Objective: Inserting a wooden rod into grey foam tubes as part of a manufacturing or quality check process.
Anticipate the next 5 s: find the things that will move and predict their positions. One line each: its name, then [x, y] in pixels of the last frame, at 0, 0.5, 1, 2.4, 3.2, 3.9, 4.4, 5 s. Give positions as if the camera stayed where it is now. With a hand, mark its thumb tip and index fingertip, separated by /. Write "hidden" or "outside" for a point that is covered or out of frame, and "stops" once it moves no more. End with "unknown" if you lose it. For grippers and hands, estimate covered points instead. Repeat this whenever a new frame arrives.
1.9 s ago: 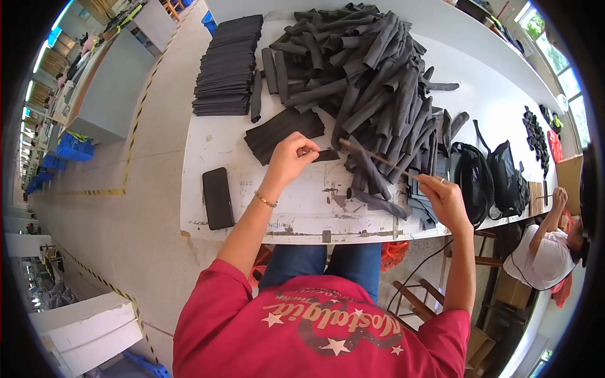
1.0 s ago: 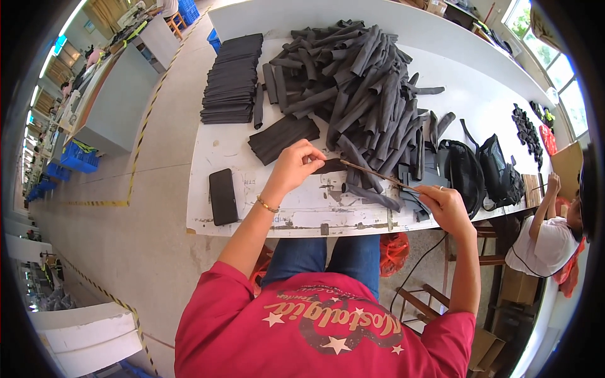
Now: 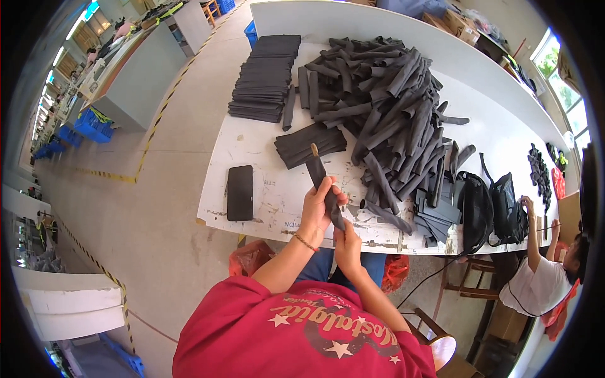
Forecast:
wooden rod: [329, 194] [337, 225] [337, 276] [424, 87] [382, 194] [382, 210] [376, 211] [325, 198]
small stack of flat grey sleeves: [310, 145] [310, 145] [310, 145] [312, 144] [318, 200] stops
grey foam tube: [326, 192] [324, 192] [285, 168] hidden hidden hidden hidden hidden
left hand: [326, 179]/[333, 180] [301, 153]/[313, 156] [252, 133]/[264, 140] [315, 128]/[311, 125] [335, 187]/[333, 181] [332, 185]/[334, 181] [341, 193]/[345, 188] [321, 181]/[329, 184]
right hand: [338, 228]/[338, 219] [349, 262]/[345, 260] [354, 301]/[352, 299] [433, 118]/[439, 116] [407, 226]/[405, 222] [407, 233]/[407, 227] [397, 232]/[396, 220] [340, 229]/[339, 223]

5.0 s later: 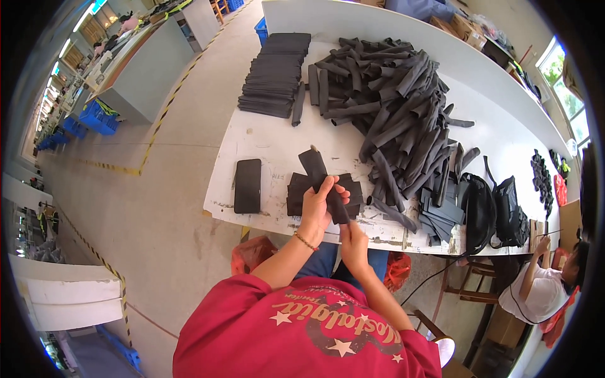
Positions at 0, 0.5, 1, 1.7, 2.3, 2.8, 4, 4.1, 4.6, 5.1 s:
wooden rod: [332, 194] [342, 232] [335, 256] [403, 135] [373, 79] [397, 200] [326, 190] [327, 199] [337, 227] [352, 220]
grey foam tube: [326, 187] [331, 197] [304, 192] [357, 193] [348, 126] [323, 128] stops
grey foam tube: hidden hidden hidden hidden hidden [336, 182] [323, 189] [323, 196] [322, 189] [301, 151]
left hand: [329, 176]/[337, 179] [327, 162]/[336, 169] [280, 140]/[291, 146] [366, 196]/[367, 201] [341, 198]/[342, 203] [352, 181]/[352, 176] [322, 177]/[331, 178] [326, 179]/[335, 182] [318, 159]/[324, 164] [281, 123]/[295, 125]
right hand: [346, 225]/[345, 219] [351, 264]/[347, 267] [354, 291]/[354, 298] [374, 174]/[375, 189] [379, 106]/[387, 110] [426, 225]/[425, 222] [341, 227]/[340, 217] [341, 234]/[339, 231] [348, 261]/[343, 264] [368, 255]/[362, 257]

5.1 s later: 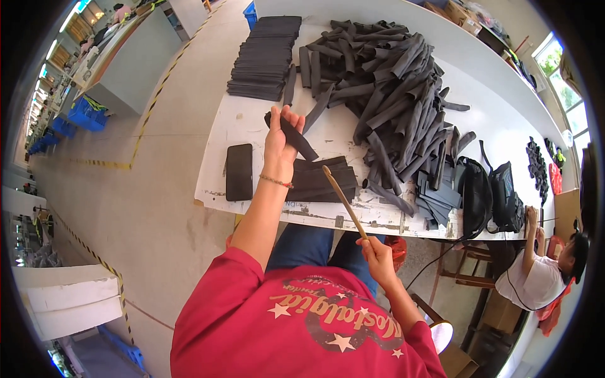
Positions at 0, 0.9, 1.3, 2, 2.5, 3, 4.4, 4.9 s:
wooden rod: [347, 205] [340, 212] [329, 216] [343, 121] [410, 49] [392, 81] [324, 178] [329, 216]
grey foam tube: [292, 136] [331, 176] [317, 182] [351, 170] [356, 125] [346, 107] stops
grey foam tube: hidden hidden hidden hidden hidden hidden [320, 176] [317, 188]
left hand: [271, 108]/[285, 110] [318, 132]/[334, 142] [306, 137]/[315, 153] [349, 156]/[353, 162] [320, 195]/[323, 204] [344, 184]/[340, 176] [319, 162]/[327, 159] [310, 149]/[315, 154]
right hand: [365, 241]/[359, 243] [347, 240]/[344, 246] [339, 250]/[338, 259] [363, 168]/[365, 175] [397, 88]/[394, 99] [392, 118]/[388, 120] [345, 211]/[342, 211] [341, 244]/[337, 242]

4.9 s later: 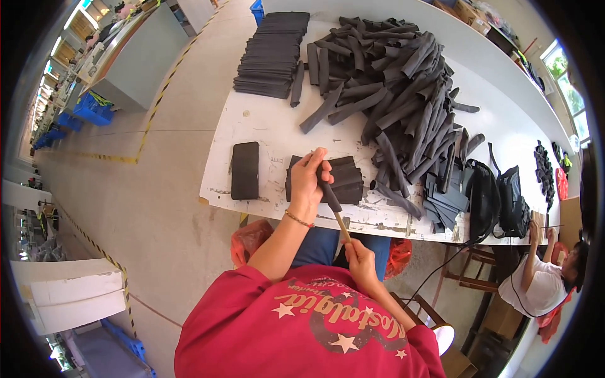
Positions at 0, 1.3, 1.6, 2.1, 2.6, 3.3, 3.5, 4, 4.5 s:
wooden rod: [337, 215] [414, 152] [426, 96] [392, 113] [397, 201] [331, 177] [334, 202] [344, 234] [370, 141]
grey foam tube: [326, 187] [355, 201] [376, 178] [345, 89] stops
grey foam tube: hidden hidden hidden hidden [336, 176] [326, 177] [325, 177] [314, 175] [342, 180]
left hand: [320, 148]/[325, 152] [275, 121]/[292, 119] [370, 211]/[369, 222] [349, 180]/[345, 177] [346, 179]/[343, 177] [327, 166]/[334, 166] [325, 158]/[331, 160] [288, 132]/[301, 139] [306, 139]/[319, 145]
right hand: [348, 245]/[344, 242] [377, 214]/[373, 213] [397, 149]/[393, 155] [411, 158]/[410, 154] [427, 221]/[428, 212] [344, 213]/[344, 204] [340, 232]/[336, 231] [365, 272]/[364, 273] [357, 191]/[364, 183]

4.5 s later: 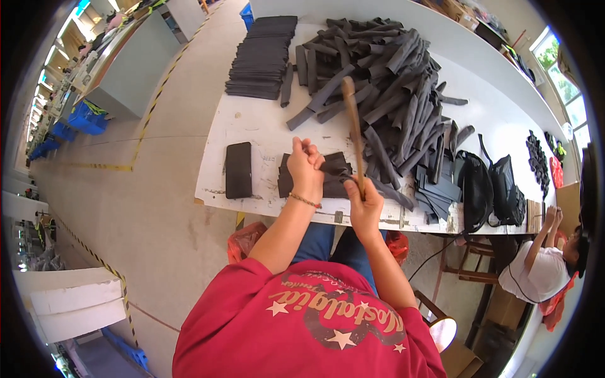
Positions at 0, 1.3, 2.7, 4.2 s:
wooden rod: [356, 135] [382, 154] [323, 206] [393, 116]
grey foam tube: [332, 176] [336, 125] stops
grey foam tube: hidden hidden [313, 178] [331, 200]
left hand: [295, 138]/[307, 142] [334, 173]/[331, 171] [310, 160]/[318, 168] [323, 145]/[330, 155]
right hand: [346, 185]/[353, 176] [410, 189]/[410, 182] [330, 233]/[328, 238] [367, 160]/[360, 162]

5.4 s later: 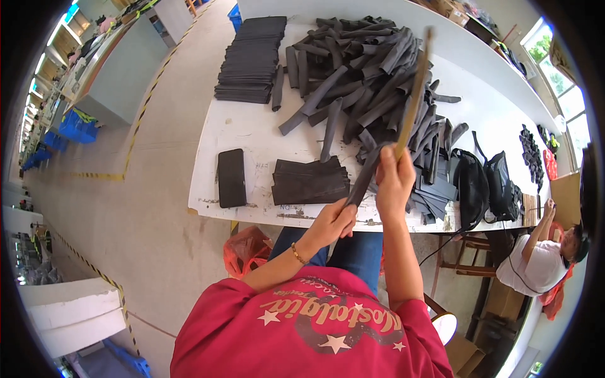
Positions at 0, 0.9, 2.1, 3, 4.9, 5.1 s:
wooden rod: [415, 94] [386, 204] [336, 227] [360, 155] [338, 193] [321, 189]
grey foam tube: [365, 178] [350, 83] [350, 83] [350, 83] hidden hidden
grey foam tube: hidden [329, 177] [323, 205] [328, 180] [350, 96] [350, 96]
grey foam tube: hidden hidden hidden hidden [337, 192] [324, 191]
left hand: [352, 206]/[351, 222] [335, 179]/[332, 176] [261, 129]/[272, 123] [289, 144]/[297, 152] [366, 210]/[367, 204] [313, 173]/[320, 168]
right hand: [386, 148]/[385, 153] [419, 230]/[417, 226] [351, 261]/[349, 264] [347, 202]/[351, 192] [376, 220]/[374, 210] [345, 225]/[341, 225]

